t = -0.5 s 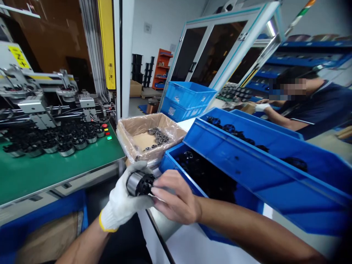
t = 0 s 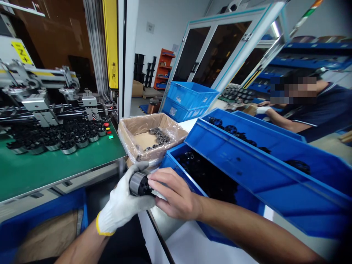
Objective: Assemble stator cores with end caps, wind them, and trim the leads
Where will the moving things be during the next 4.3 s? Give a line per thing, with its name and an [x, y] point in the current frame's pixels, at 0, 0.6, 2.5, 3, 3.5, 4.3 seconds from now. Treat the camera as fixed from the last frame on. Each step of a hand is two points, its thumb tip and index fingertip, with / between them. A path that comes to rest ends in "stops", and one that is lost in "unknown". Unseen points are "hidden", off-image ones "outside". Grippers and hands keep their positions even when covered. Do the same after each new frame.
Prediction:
steel stator core with black end cap: [136, 184] [135, 184] [136, 194] hidden hidden [146, 196]
black plastic end cap: [145, 186] [144, 186] [145, 198] [149, 187] [153, 176] [147, 185]
left hand: [146, 198]/[141, 165] [145, 196]/[142, 168] [137, 205]/[145, 175] unknown
right hand: [154, 194]/[148, 185] [151, 195]/[146, 184] [150, 195]/[152, 191] [159, 190]/[154, 185] [162, 184]/[156, 174] [153, 199]/[151, 181]

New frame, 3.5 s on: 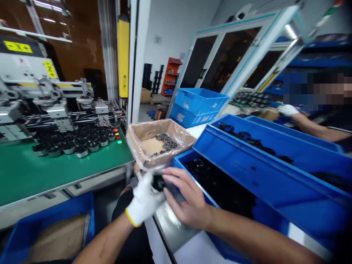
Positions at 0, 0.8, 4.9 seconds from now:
steel stator core with black end cap: hidden [152, 201] [69, 157]
black plastic end cap: [160, 182] [154, 191] hidden
right hand: [169, 191]/[162, 180] [160, 205]/[157, 186] [194, 178]/[186, 178]

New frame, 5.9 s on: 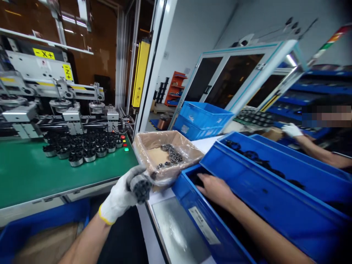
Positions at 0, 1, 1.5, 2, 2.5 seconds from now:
steel stator core: [141, 188] [151, 198] [152, 210] [151, 211] [153, 209]
black plastic end cap: hidden [169, 207] [164, 213] stops
left hand: [144, 198]/[146, 169] [152, 198]/[150, 183] [164, 234]/[157, 188] [161, 230]/[158, 188] [162, 231]/[161, 189]

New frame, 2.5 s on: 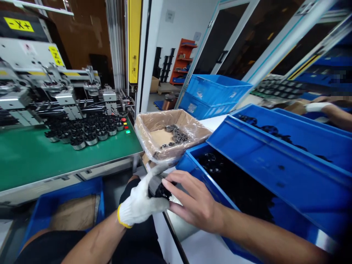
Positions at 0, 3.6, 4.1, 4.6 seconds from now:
steel stator core: [156, 186] [180, 190] [177, 186] [173, 181]
black plastic end cap: [163, 191] [181, 192] hidden hidden
black plastic end cap: hidden hidden [170, 193] [180, 191]
left hand: [165, 205]/[163, 167] [184, 203]/[179, 187] unknown

